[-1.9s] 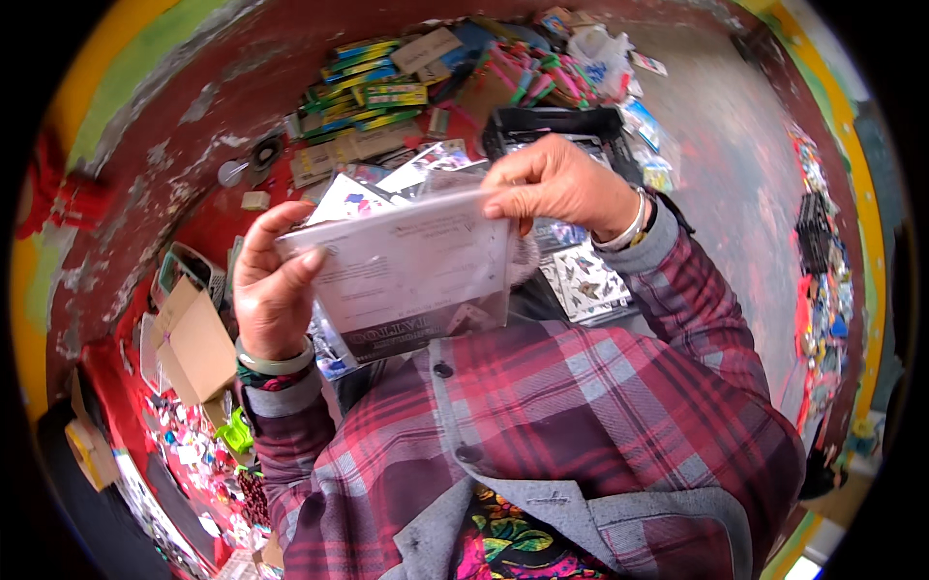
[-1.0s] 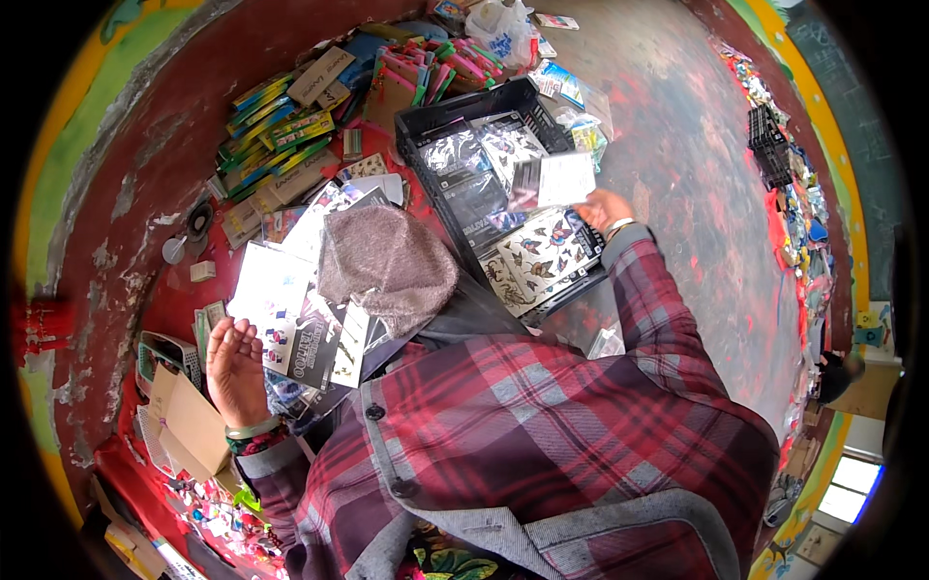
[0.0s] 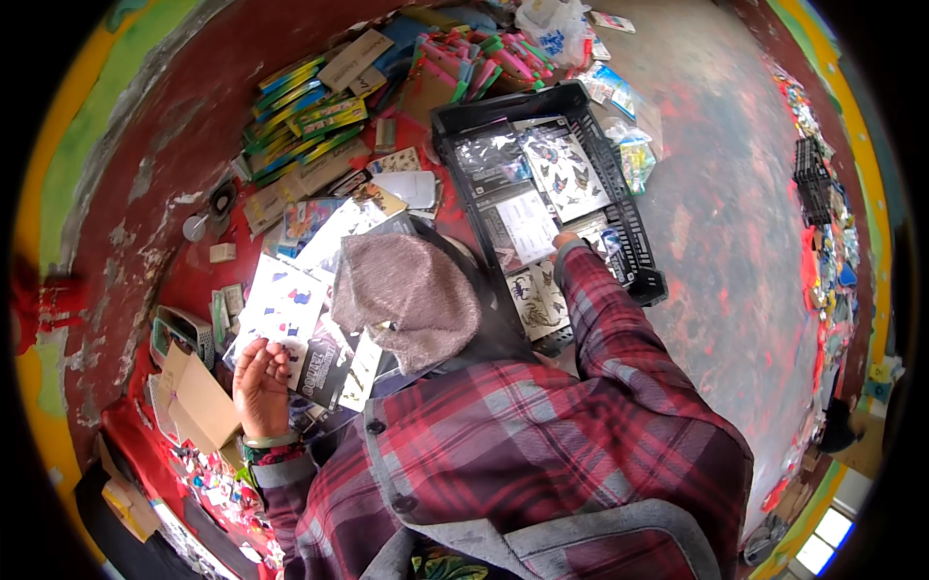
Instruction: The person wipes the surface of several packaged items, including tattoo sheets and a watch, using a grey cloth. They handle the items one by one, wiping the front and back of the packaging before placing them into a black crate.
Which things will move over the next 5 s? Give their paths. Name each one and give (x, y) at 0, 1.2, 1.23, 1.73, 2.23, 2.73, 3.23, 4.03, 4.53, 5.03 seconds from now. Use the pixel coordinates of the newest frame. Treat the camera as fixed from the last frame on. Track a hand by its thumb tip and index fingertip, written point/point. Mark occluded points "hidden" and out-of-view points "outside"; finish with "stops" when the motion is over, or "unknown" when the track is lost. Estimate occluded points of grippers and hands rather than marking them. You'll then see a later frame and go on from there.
tattoo packet with white instruction back: (520, 229) hidden hidden hidden hidden (374, 363) stops
grey cloth: (405, 296) (399, 258) (398, 257) (401, 259) (436, 218) (290, 358) (254, 281) (274, 267) (367, 254) (313, 252)
tattoo packet with red and blue designs: (298, 322) (298, 322) (298, 322) (289, 331) (292, 334) (256, 316) (305, 375) (234, 354) (248, 335) (193, 255)
left hand: (258, 355)/(262, 341) (257, 384)/(261, 363) (257, 379)/(261, 358) (251, 359)/(236, 337) (266, 359)/(267, 322) (216, 379)/(233, 331) (251, 383)/(277, 326) (198, 388)/(201, 342) (202, 378)/(211, 331) (181, 405)/(197, 326)
right hand: (554, 254)/(561, 247) (425, 298)/(416, 277) (424, 298)/(416, 277) (431, 307)/(421, 285) (444, 234)/(424, 207) (317, 418)/(259, 387) (267, 341)/(222, 295) (290, 341)/(255, 291) (318, 236)/(290, 248) (295, 344)/(260, 309)

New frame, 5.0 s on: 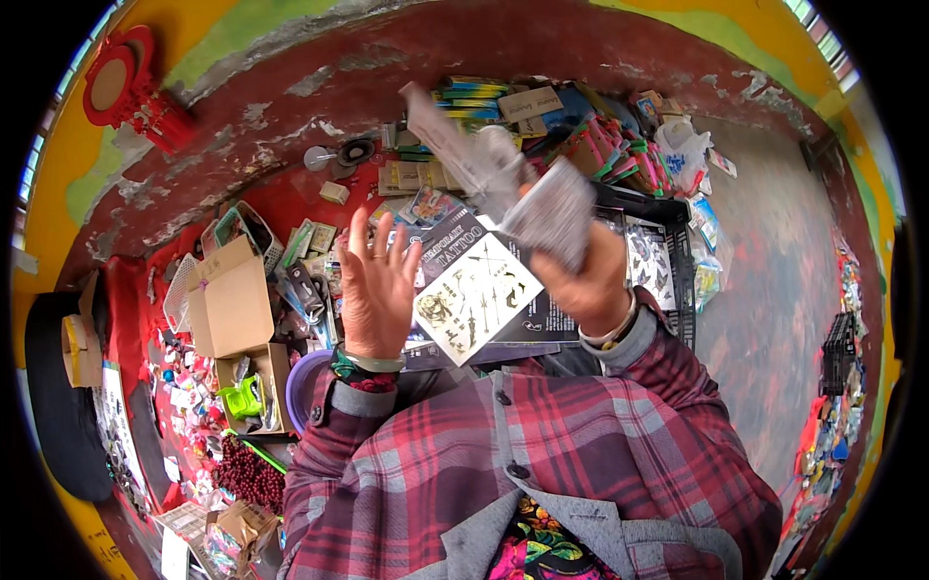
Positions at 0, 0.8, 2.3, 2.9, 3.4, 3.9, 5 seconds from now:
grey cloth: (540, 210) (444, 237) (578, 167) (415, 245) (560, 209) (564, 174) (559, 217)
tattoo packet with red and blue designs: (457, 148) (453, 259) (434, 239) (431, 210) (437, 253) (462, 291) (376, 241)
left hand: (333, 252)/(367, 209) (381, 252)/(443, 223) (382, 276)/(397, 235) (357, 242)/(398, 210) (357, 261)/(392, 231) (421, 293)/(439, 273) (311, 236)/(328, 220)
right hand: (532, 252)/(525, 213) (462, 264)/(431, 205) (619, 142)/(584, 121) (449, 290)/(412, 248) (577, 173)/(534, 173) (601, 131)/(538, 140) (551, 233)/(541, 229)

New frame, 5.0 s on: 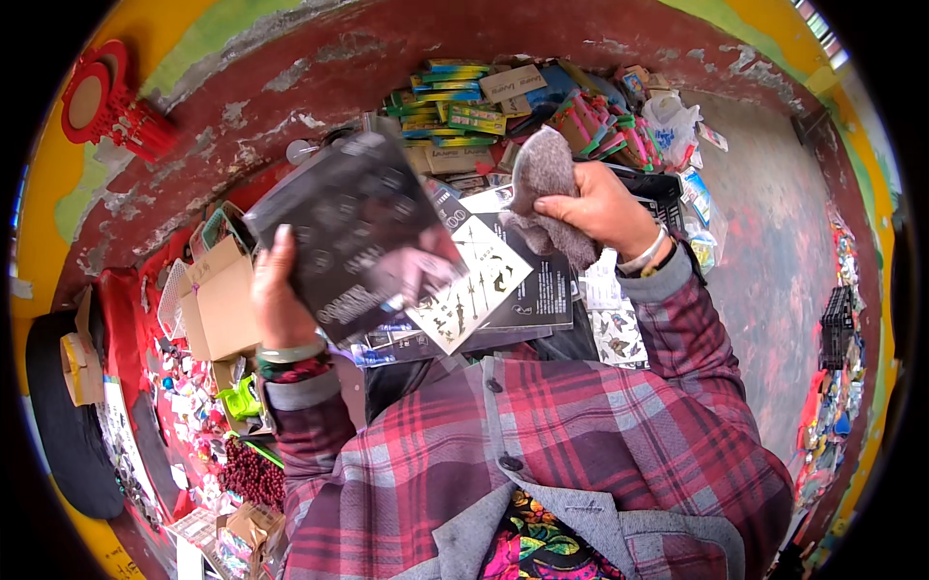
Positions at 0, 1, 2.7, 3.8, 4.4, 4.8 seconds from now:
grey cloth: (544, 196) (524, 308) (524, 308) (524, 308) (508, 316) (524, 304)
tattoo packet with red and blue designs: (356, 232) (449, 152) (603, 257) (589, 210) stops
cream tattoo packet with black and gold designs: (467, 281) (467, 281) (467, 281) (467, 281) (439, 275) (443, 275)
left hand: (289, 232)/(306, 213) (312, 219)/(351, 210) (349, 268)/(362, 283) (366, 300)/(367, 295) (371, 276)/(359, 260) (404, 261)/(424, 254)
right hand: (536, 212)/(525, 209) (553, 205)/(553, 191) (604, 286)/(602, 283) (607, 214)/(599, 209) (537, 314)/(528, 298) (552, 277)/(543, 273)

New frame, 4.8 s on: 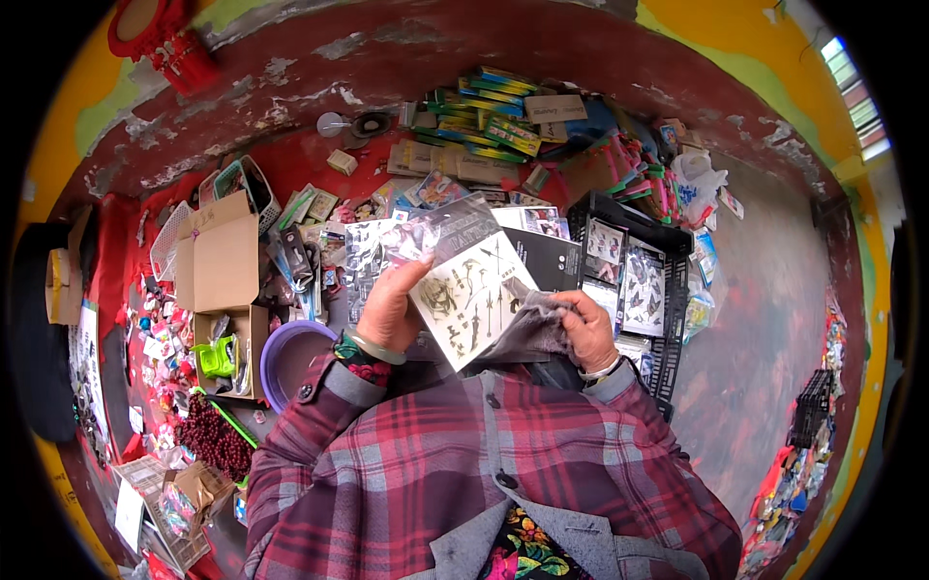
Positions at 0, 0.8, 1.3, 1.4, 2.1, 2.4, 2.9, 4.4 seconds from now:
grey cloth: (531, 328) (431, 235) (529, 251) (558, 241) (534, 248) (533, 277) (514, 253) (508, 248)
cream tattoo packet with black and gold designs: (464, 283) (494, 254) (467, 283) (465, 267) (466, 273) (410, 216) (443, 207) (420, 255)
left hand: (428, 260)/(447, 257) (371, 247)/(445, 227) (386, 248)/(440, 218) (369, 244)/(420, 213) (401, 233)/(435, 233) (326, 218)/(358, 197) (361, 225)/(393, 195) (333, 228)/(390, 175)
right hand: (564, 307)/(556, 301) (429, 306)/(410, 246) (532, 216)/(511, 199) (549, 218)/(525, 200) (519, 239)/(512, 212) (528, 265)/(514, 238) (538, 217)/(513, 207) (531, 273)/(511, 249)

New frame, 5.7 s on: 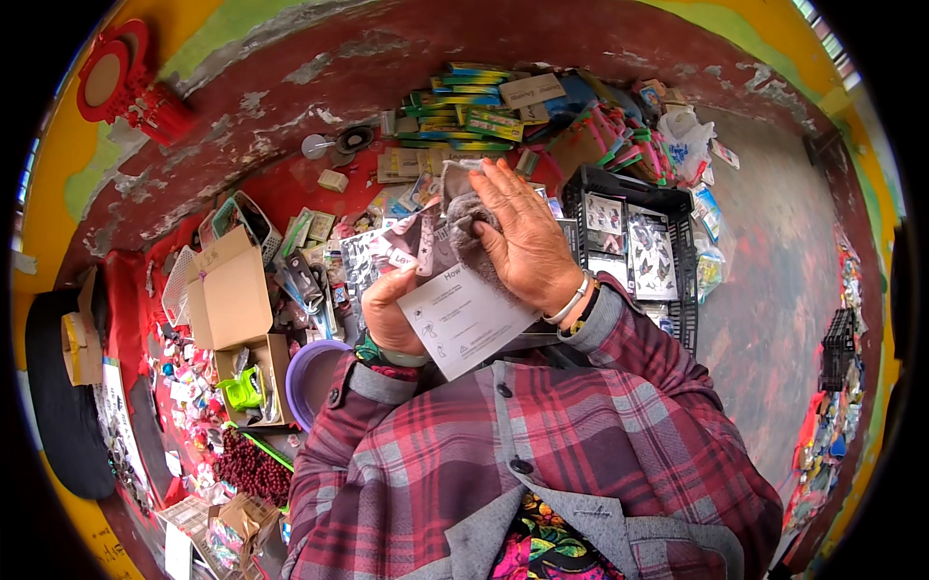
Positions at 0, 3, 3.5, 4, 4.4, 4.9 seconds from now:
grey cloth: (469, 222) (529, 306) stops
cream tattoo packet with black and gold designs: (453, 287) (518, 161) (658, 167) (617, 285) (600, 289) (608, 287)
left hand: (399, 266)/(438, 239) (370, 233)/(410, 236) (400, 263)/(413, 256) (388, 266)/(400, 260) stops
right hand: (474, 233)/(473, 176) (580, 214)/(572, 219) (669, 215)/(666, 215) (611, 305)/(609, 304) (588, 315)/(590, 309) (619, 265)/(617, 265)

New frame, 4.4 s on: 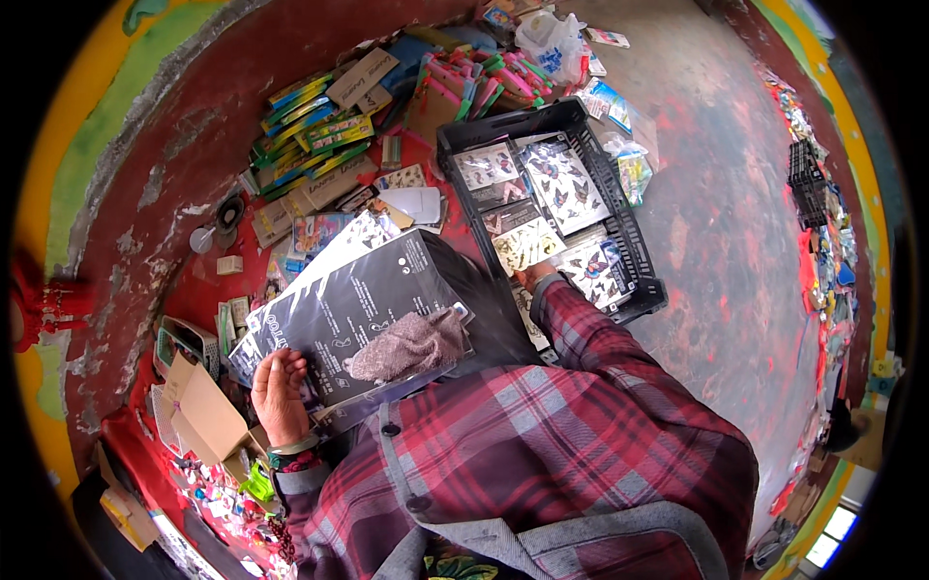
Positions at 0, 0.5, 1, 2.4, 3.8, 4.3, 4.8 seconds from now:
grey cloth: (409, 345) (409, 345) (383, 354) (277, 398) (345, 352) (418, 183) (285, 386)
cream tattoo packet with black and gold designs: (523, 239) (511, 255) stops
left hand: (273, 362)/(282, 350) (267, 365)/(281, 354) (272, 381)/(268, 363) (250, 384)/(274, 351) (266, 376)/(287, 347) (263, 378)/(283, 348) (252, 387)/(275, 354)
right hand: (524, 268)/(525, 260) (519, 218)/(520, 217) (434, 360)/(396, 340) (308, 418)/(268, 399) (396, 368)/(355, 366) (438, 196)/(415, 173) (331, 409)/(290, 399)

